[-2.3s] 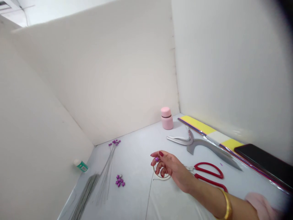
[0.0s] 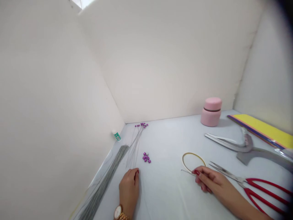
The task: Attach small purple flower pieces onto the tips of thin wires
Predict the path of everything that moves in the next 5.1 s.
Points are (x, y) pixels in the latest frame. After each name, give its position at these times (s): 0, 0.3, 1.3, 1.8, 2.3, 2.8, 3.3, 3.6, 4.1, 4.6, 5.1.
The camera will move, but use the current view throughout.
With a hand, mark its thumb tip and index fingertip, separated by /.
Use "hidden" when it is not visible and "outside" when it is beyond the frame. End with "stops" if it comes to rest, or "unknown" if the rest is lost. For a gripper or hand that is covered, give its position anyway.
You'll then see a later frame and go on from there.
thin bare wire: hidden hidden hidden (135, 204) (165, 207) (167, 213) (160, 202) (163, 200) (161, 200) (162, 195) (162, 195)
small purple flower piece: hidden hidden hidden hidden hidden hidden hidden hidden hidden (148, 159) (170, 169)
thin white tape roll: (194, 164) (194, 164) (194, 164) (194, 164) (194, 164) (194, 164) (189, 164) (188, 168) (190, 169) (195, 169) (195, 168)
left hand: (136, 173)/(140, 171) (132, 170)/(134, 168) (112, 166)/(109, 163) (149, 198)/(151, 199) (172, 205)/(176, 215) (184, 200)/(191, 205) (178, 178)/(179, 177) (180, 176)/(184, 179) (181, 176)/(186, 182) (151, 160)/(152, 159) (170, 169)/(169, 167)
right hand: (196, 171)/(195, 177) (218, 165)/(215, 166) (219, 164)/(218, 166) (217, 169)/(212, 168) (193, 188)/(197, 197) (194, 185)/(192, 189) (193, 173)/(192, 176) (192, 177)/(192, 181) (192, 178)/(186, 178) (193, 175)/(187, 175) (193, 175)/(187, 175)

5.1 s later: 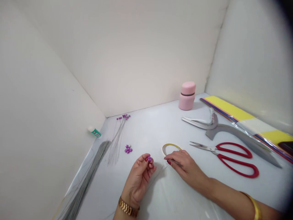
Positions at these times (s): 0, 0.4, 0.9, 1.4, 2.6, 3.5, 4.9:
small purple flower piece: (149, 159) (151, 162) (162, 162) (164, 164) (160, 164) (163, 165) (165, 164)
thin white tape roll: (172, 152) (173, 151) (174, 156) (173, 159) stops
left hand: (148, 158)/(148, 157) (151, 162)/(152, 160) (160, 161)/(159, 160) (164, 163)/(164, 160) (157, 165)/(158, 164) (161, 162)/(163, 165) (165, 164)/(164, 163)
right hand: (170, 160)/(165, 160) (170, 159)/(165, 160) (173, 157)/(171, 159) (172, 162)/(169, 164) (171, 160)/(169, 161) (170, 165)/(168, 167) (170, 164)/(168, 167)

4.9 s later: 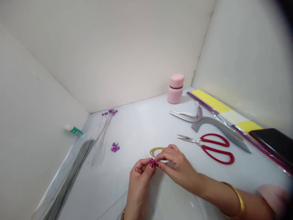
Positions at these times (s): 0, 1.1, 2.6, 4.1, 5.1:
small purple flower piece: (153, 162) (153, 161) (145, 158) (147, 161) (145, 162)
thin white tape roll: (160, 154) (159, 153) (155, 149) stops
red-handled scissors: (206, 144) (206, 144) (214, 160) (194, 191) (182, 184)
left hand: (153, 162)/(153, 161) (152, 161)/(153, 159) (145, 163)/(145, 159) stops
right hand: (158, 162)/(156, 164) (158, 161)/(155, 160) (213, 167)/(200, 154) (192, 193)/(176, 183) (181, 186)/(166, 176)

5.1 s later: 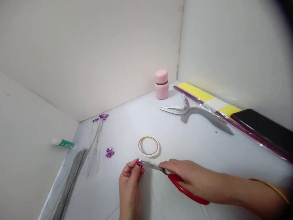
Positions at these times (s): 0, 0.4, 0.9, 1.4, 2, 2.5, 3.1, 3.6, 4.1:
small purple flower piece: (140, 162) (140, 161) (136, 161) (135, 161) (141, 155) (140, 156) (136, 157) (139, 159) (134, 160)
thin white tape roll: (149, 147) (149, 147) (149, 147) (149, 147) (149, 147) (149, 147) (149, 145) (150, 141) (152, 138)
red-handled scissors: (174, 178) (173, 176) (177, 169) (179, 159) (180, 169) (194, 139) stops
left hand: (139, 162)/(138, 161) (140, 162)/(139, 161) (135, 162)/(134, 161) (135, 161)/(133, 160) (142, 156)/(143, 156) (141, 156)/(141, 155) (135, 157)/(135, 156) (141, 162)/(144, 159) (134, 162)/(137, 158)
right hand: (174, 179)/(160, 173) (172, 176)/(162, 173) (178, 167)/(166, 164) (186, 162)/(166, 157) (187, 177)/(165, 171) (194, 141)/(184, 135) (154, 152)/(155, 154) (154, 151)/(156, 152) (159, 149)/(160, 151)

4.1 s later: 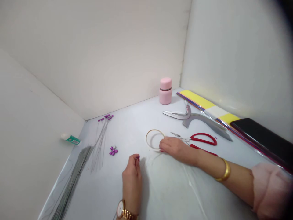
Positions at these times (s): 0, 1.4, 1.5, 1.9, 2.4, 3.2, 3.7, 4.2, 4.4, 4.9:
small purple flower piece: (138, 158) (151, 161) stops
left hand: (138, 160)/(141, 157) (151, 160)/(152, 163) (151, 161)/(152, 163) (151, 159)/(153, 162) (151, 161)/(155, 161) (150, 161)/(154, 158) (152, 165)/(155, 157) (150, 164)/(149, 155) (150, 165)/(150, 161) (149, 165)/(153, 161)
right hand: (162, 150)/(162, 151) (150, 160)/(153, 167) (150, 161)/(153, 166) (150, 159)/(155, 165) (151, 158)/(155, 167) (151, 158)/(156, 166) (150, 160)/(156, 167) (151, 157)/(155, 166) (151, 158)/(153, 167) (151, 157)/(153, 168)

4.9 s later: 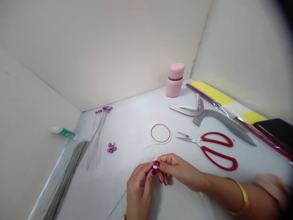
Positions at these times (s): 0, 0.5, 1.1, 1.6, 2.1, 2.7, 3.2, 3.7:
thin bare wire: (125, 192) (125, 192) (125, 192) (125, 192) (125, 192) (125, 192) (103, 192) (108, 194)
small purple flower piece: (155, 166) (154, 165) (154, 165) (154, 165) (153, 164) (127, 157) (120, 160) (125, 159)
left hand: (153, 170)/(158, 165) (151, 170)/(155, 166) (152, 172)/(156, 168) (152, 171)/(156, 167) (151, 169)/(154, 166) (126, 161)/(126, 155) (119, 164)/(120, 158) (122, 165)/(123, 156)
right hand: (155, 162)/(158, 174) (157, 163)/(154, 165) (156, 166)/(154, 170) (156, 165)/(152, 168) (158, 164)/(154, 168) (161, 169)/(159, 172) (139, 172)/(141, 174) (173, 172)/(175, 180)

